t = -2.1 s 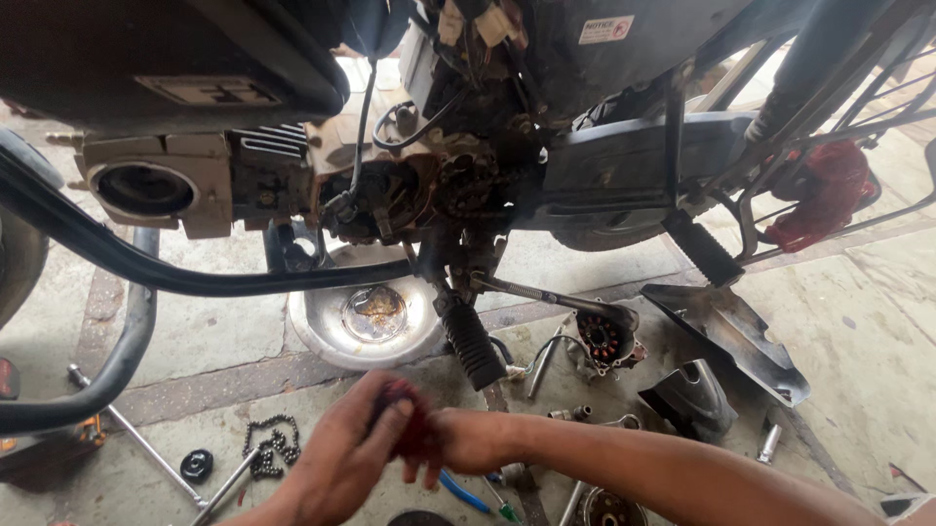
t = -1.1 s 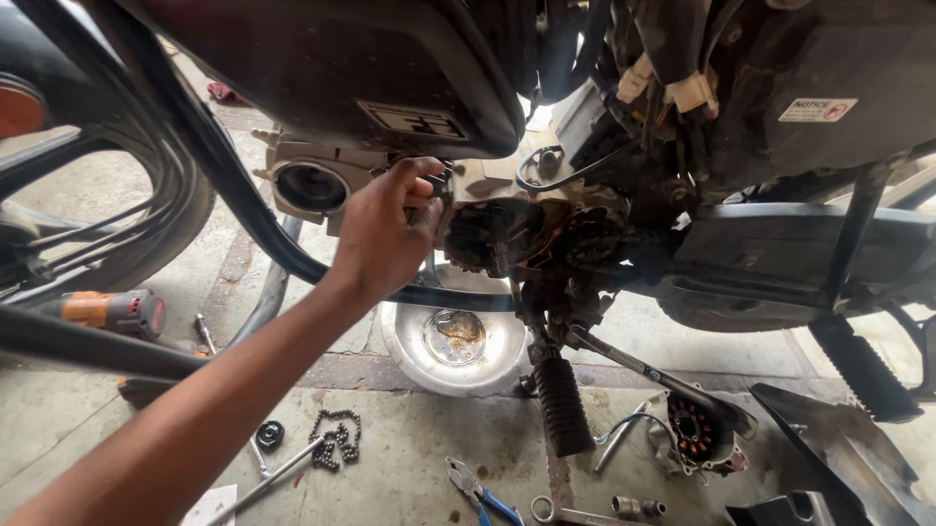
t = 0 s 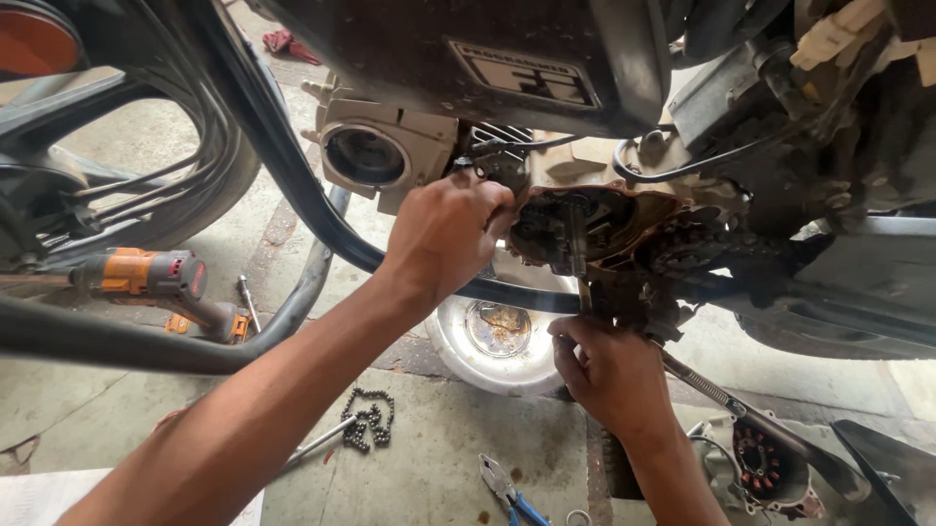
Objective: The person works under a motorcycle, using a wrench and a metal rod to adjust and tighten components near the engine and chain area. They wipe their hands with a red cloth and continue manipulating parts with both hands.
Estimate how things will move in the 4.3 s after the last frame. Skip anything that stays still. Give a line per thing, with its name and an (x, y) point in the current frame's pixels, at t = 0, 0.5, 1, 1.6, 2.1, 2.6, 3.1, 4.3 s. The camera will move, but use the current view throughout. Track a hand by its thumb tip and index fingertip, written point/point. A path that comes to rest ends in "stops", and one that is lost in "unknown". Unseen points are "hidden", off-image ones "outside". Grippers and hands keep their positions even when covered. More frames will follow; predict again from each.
black cable with sensor end: (471, 156) (472, 157) (476, 159) (482, 153) (483, 159) (494, 168) stops
left hand: (507, 216)/(504, 207) (518, 199)/(502, 197) (490, 212)/(498, 204) (496, 224)/(489, 195) (489, 235)/(479, 233) (495, 254)/(499, 245) (497, 259)/(490, 260) (511, 273)/(519, 256)
right hand: (560, 341)/(555, 331) (557, 338)/(553, 327) (554, 333)/(552, 325) (554, 333)/(552, 327) (553, 331)/(551, 326) stops

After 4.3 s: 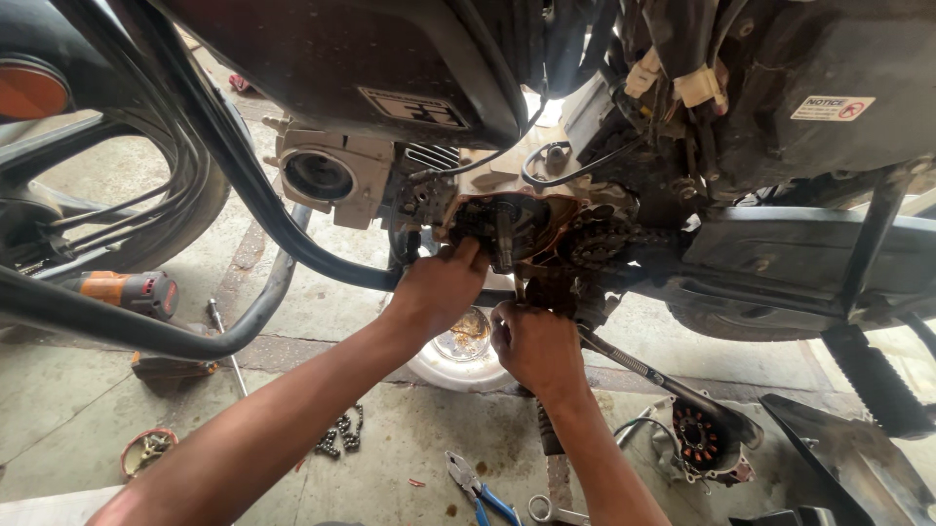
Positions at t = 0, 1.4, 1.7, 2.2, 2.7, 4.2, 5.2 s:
T-shaped twisted metal rod wrench: hidden hidden hidden hidden hidden outside (587, 461)
flat grey metal strip: hidden hidden hidden outside outside (404, 472) (404, 472)
left hand: (464, 278)/(469, 263) (392, 480)/(391, 471) outside outside outside outside (529, 507)/(580, 411)
right hand: (499, 323)/(501, 320) (497, 323)/(499, 319) (508, 317)/(509, 314) (534, 305)/(535, 300) outside outside (601, 481)/(583, 469)

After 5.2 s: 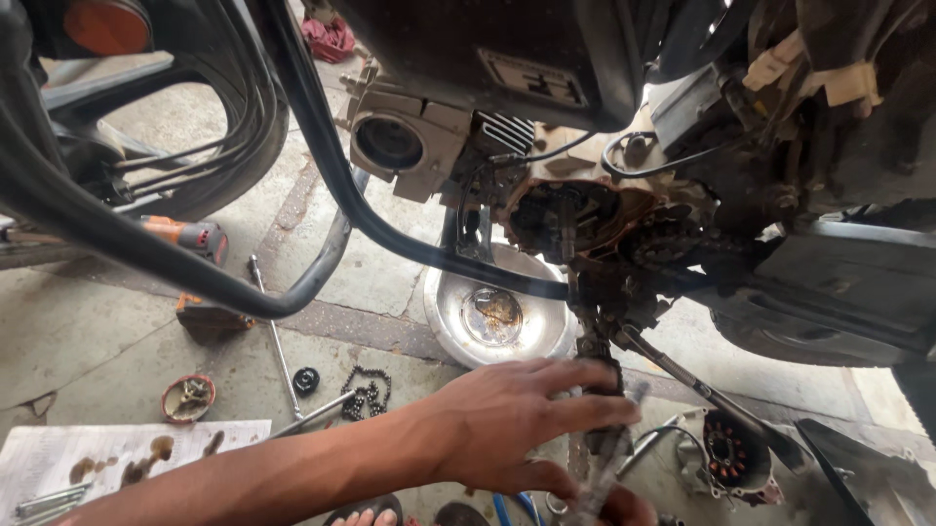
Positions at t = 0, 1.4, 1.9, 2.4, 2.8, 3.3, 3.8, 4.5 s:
T-shaped twisted metal rod wrench: (607, 460) (545, 287) (569, 329) (595, 311) (611, 322) (594, 283) (587, 323) (614, 286)
black cable with sensor end: (502, 161) (525, 150) stops
left hand: (567, 503)/(631, 415) (521, 183)/(548, 178) (526, 189)/(543, 179) (522, 188)/(541, 178) stops
right hand: (619, 482)/(602, 468) (509, 330)/(496, 347) (520, 332)/(501, 351) (535, 329)/(513, 345) (539, 329)/(519, 352) (535, 322)/(518, 346) (525, 330)/(503, 348) (543, 331)/(524, 355)

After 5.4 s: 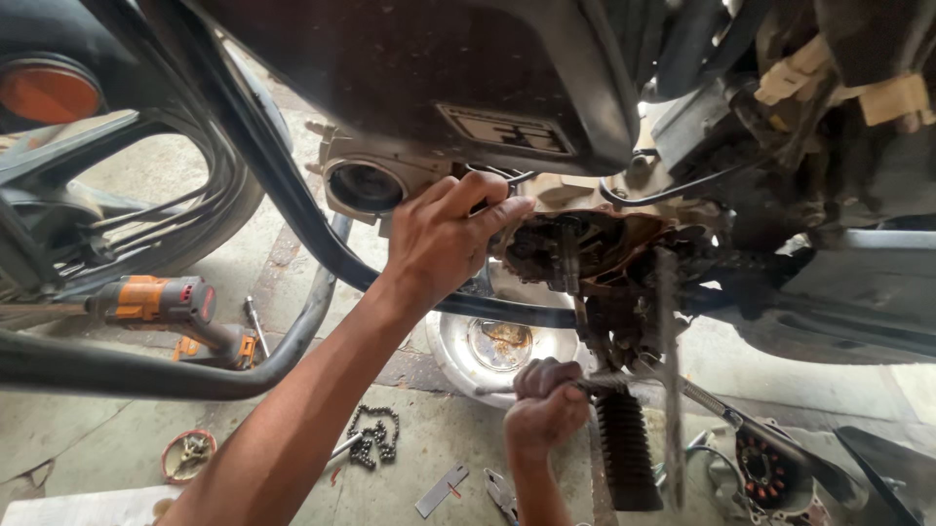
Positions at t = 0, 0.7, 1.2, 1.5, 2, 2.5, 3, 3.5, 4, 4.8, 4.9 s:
T-shaped twisted metal rod wrench: (670, 377) (670, 329) (695, 370) (697, 370) (654, 314) (626, 312) (610, 309) (619, 315) (647, 355) (617, 304) (655, 365)
left hand: (515, 217)/(532, 208) (512, 214)/(529, 207) (499, 212)/(527, 207) (502, 211)/(525, 205) (502, 211)/(525, 206) (496, 214)/(523, 206) (496, 212)/(522, 207) (507, 214)/(526, 206) (489, 213)/(524, 207) (499, 213)/(525, 206) (503, 212)/(526, 208)
right hand: (554, 353)/(544, 382) (584, 360)/(556, 386) (583, 358)/(560, 383) (596, 369)/(560, 388) (570, 362)/(551, 384) (542, 363)/(537, 384) (549, 355)/(532, 384) (555, 357)/(535, 380) (558, 355)/(540, 381) (556, 352)/(542, 379) (563, 359)/(546, 384)

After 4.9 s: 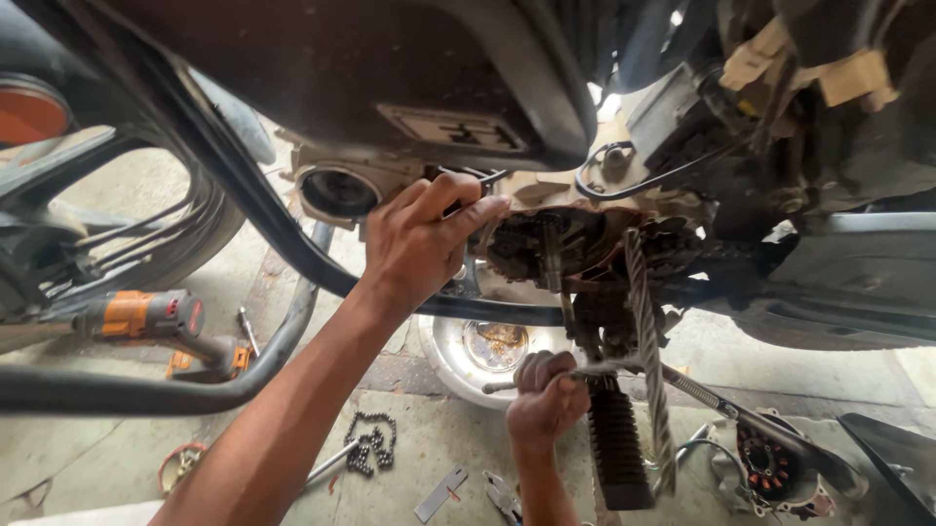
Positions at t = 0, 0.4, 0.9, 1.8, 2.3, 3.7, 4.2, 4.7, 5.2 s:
T-shaped twisted metal rod wrench: (649, 359) (622, 336) (645, 361) (652, 353) (623, 299) (636, 303) (624, 305) (632, 308) (641, 310)

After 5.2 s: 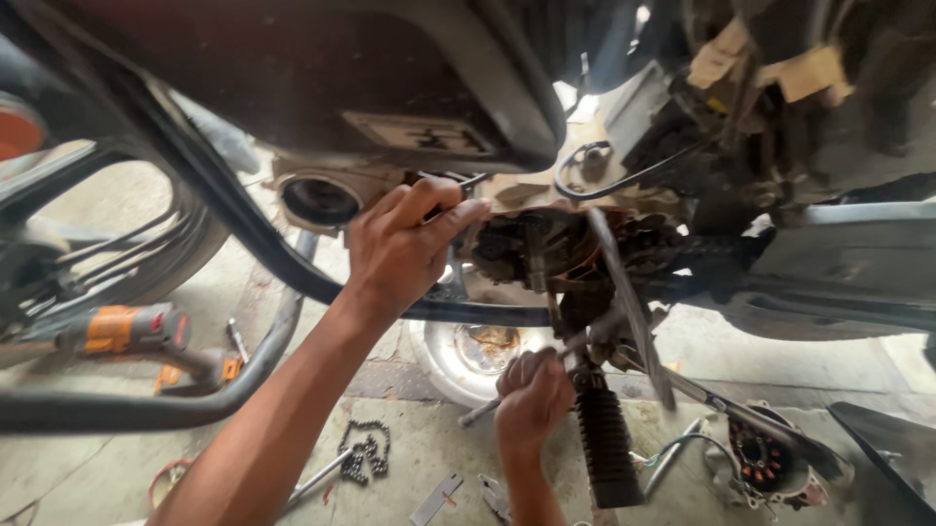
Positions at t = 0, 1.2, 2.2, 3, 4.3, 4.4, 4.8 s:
T-shaped twisted metal rod wrench: (629, 307) (587, 299) (628, 351) (597, 297) (590, 367) (562, 308) (583, 344)
right hand: (556, 357)/(534, 385) (530, 356)/(514, 385) (538, 361)/(519, 387) (536, 353)/(514, 384) (525, 362)/(505, 385) (518, 354)/(499, 378) (526, 364)/(505, 384)

